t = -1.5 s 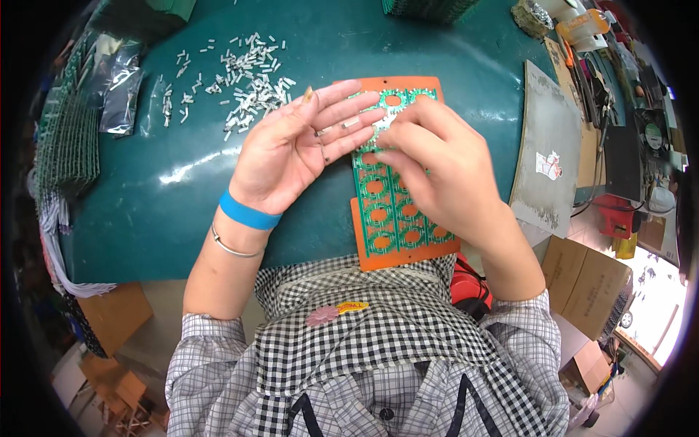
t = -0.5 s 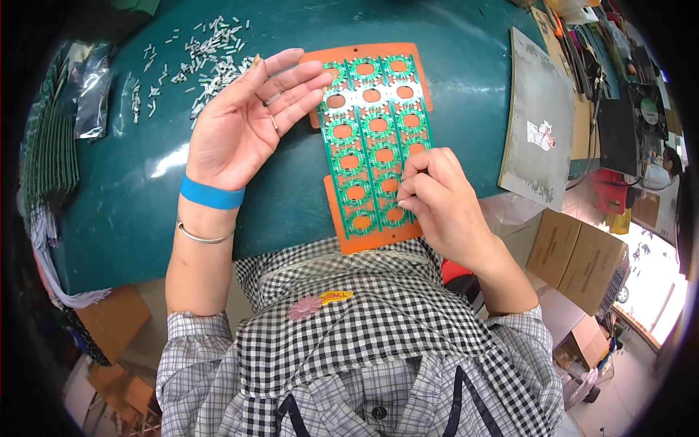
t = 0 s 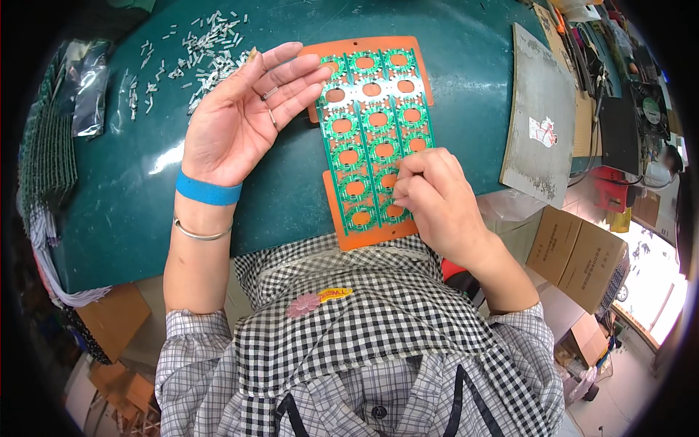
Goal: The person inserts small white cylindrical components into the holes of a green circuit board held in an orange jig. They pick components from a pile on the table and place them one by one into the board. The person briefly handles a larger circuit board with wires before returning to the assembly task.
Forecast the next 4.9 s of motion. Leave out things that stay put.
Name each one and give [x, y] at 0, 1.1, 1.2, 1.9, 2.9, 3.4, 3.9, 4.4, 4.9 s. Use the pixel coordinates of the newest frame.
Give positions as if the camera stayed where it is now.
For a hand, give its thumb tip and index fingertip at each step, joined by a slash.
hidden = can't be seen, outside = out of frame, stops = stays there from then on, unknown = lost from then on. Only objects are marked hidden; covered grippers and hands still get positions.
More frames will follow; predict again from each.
left hand: [247, 55]/[299, 48] [278, 57]/[319, 58] [284, 59]/[319, 59] [315, 80]/[336, 74] [290, 77]/[309, 85] [279, 73]/[293, 88] [288, 78]/[301, 87] [304, 91]/[309, 92] [306, 93]/[311, 94]
right hand: [400, 200]/[408, 192] [311, 60]/[313, 52] [314, 53]/[317, 45] [336, 61]/[344, 58] [420, 44]/[424, 41] [416, 52]/[423, 51] [415, 59]/[419, 56] [422, 59]/[421, 54] [419, 54]/[422, 50]

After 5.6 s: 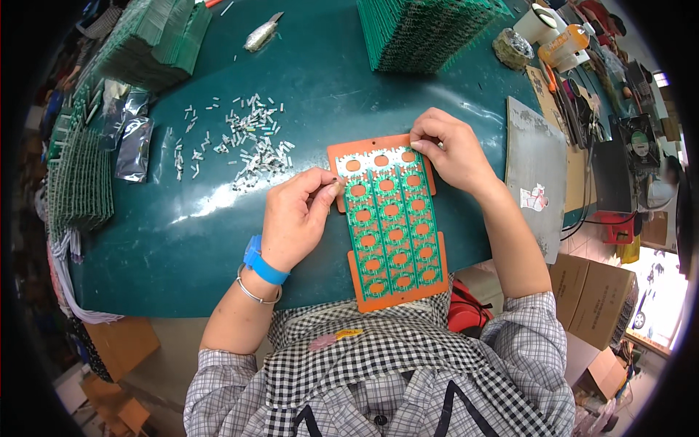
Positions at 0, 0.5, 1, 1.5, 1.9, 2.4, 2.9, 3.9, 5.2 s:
left hand: [331, 185]/[336, 184] [332, 186]/[337, 185] [334, 187]/[336, 184] [334, 187]/[338, 185] [334, 188]/[339, 187] [332, 188]/[338, 188] [334, 188]/[339, 187] [334, 188]/[339, 187] [329, 235]/[317, 226]
right hand: [418, 142]/[421, 140] [418, 143]/[417, 140] [420, 141]/[420, 139] [419, 143]/[421, 139] [418, 142]/[421, 141] [416, 142]/[419, 140] [418, 141]/[421, 138] [414, 145]/[415, 142] [431, 167]/[434, 167]

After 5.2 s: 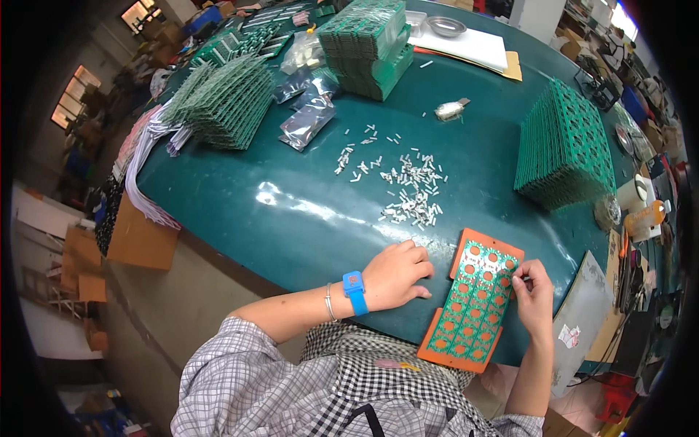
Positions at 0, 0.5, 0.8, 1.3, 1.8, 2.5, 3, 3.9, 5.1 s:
handful of small white cylindrical components: hidden hidden hidden [409, 184] [417, 198] [427, 225] [426, 229] [447, 249] [440, 233]
left hand: [429, 288]/[426, 277] [417, 214]/[416, 189] [416, 209]/[413, 203] [405, 179]/[411, 181] [423, 174]/[433, 181] [433, 207]/[438, 213] [434, 209]/[440, 214] [450, 238]/[452, 242] [444, 220]/[456, 214]
right hand: [518, 278]/[520, 279] [517, 276]/[520, 276] [517, 277]/[520, 275] [519, 278]/[522, 276] [517, 273]/[521, 271] [514, 272]/[517, 273] [514, 274]/[518, 275] [535, 281]/[536, 276] [518, 281]/[520, 282]

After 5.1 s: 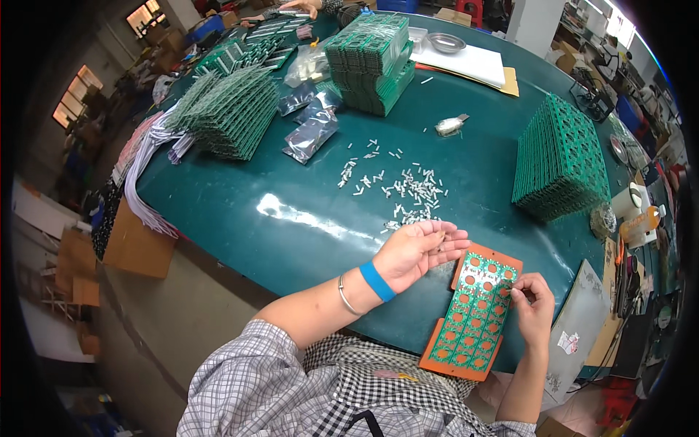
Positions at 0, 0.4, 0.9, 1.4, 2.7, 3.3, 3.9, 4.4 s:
green circuit board with red and white wires: hidden hidden [301, 72] [301, 72] [303, 63] [265, 51] [394, 178] [410, 195]
left hand: [444, 232]/[456, 227] [440, 231]/[449, 240] [359, 163]/[370, 169] [287, 83]/[294, 82] [309, 72]/[310, 81] [278, 87]/[283, 105] [369, 203]/[372, 226] [380, 218]/[382, 234]

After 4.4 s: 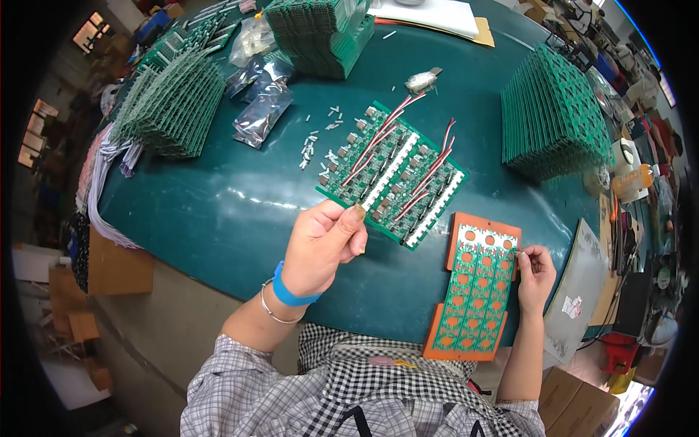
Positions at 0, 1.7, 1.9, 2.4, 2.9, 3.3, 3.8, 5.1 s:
green circuit board with red and white wires: [391, 175] [454, 278] [462, 254] [452, 245] [449, 244] [443, 246] stops
left hand: [356, 205]/[362, 222] [412, 270]/[422, 259] [416, 259]/[420, 246] [413, 233]/[420, 237] [408, 233]/[416, 231] [402, 231]/[415, 228] [401, 230]/[413, 229] [397, 224]/[407, 230]
right hand: [522, 254]/[524, 254] [490, 278]/[495, 270] [489, 281]/[492, 277] [493, 293]/[492, 291] [488, 294]/[488, 291] [487, 297]/[489, 298] stops

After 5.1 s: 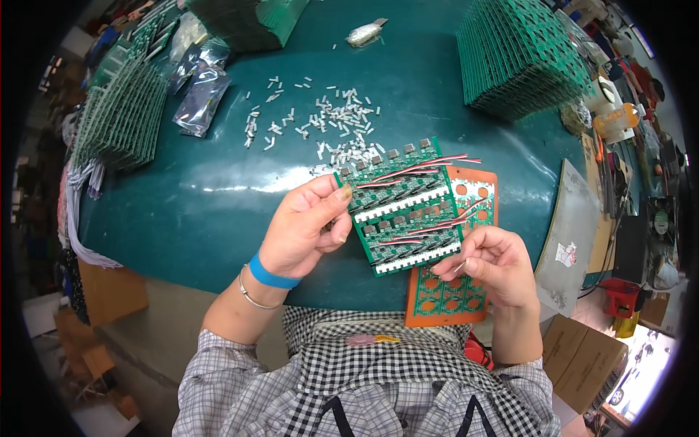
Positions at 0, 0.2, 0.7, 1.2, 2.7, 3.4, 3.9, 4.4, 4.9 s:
green circuit board with red and white wires: [401, 205] [402, 206] [399, 210] [400, 211] [296, 132] [145, 37] [154, 36] [192, 23] [177, 19]
small white cylindrical component: [460, 265] [461, 266] [466, 266] [465, 266] [474, 267] hidden hidden hidden hidden
left hand: [344, 188]/[358, 192] [345, 189]/[359, 196] [342, 194]/[351, 206] [343, 197]/[354, 207] [222, 151]/[227, 175] [125, 61]/[133, 52] [136, 45]/[140, 51] [176, 30]/[183, 33] [155, 30]/[168, 23]
right hand: [464, 261]/[465, 257] [466, 259]/[469, 257] [468, 260]/[469, 259] [472, 259]/[470, 258] [481, 261]/[478, 257] [502, 244]/[498, 239] [513, 233]/[508, 228] [528, 243]/[524, 239] [519, 238]/[518, 238]

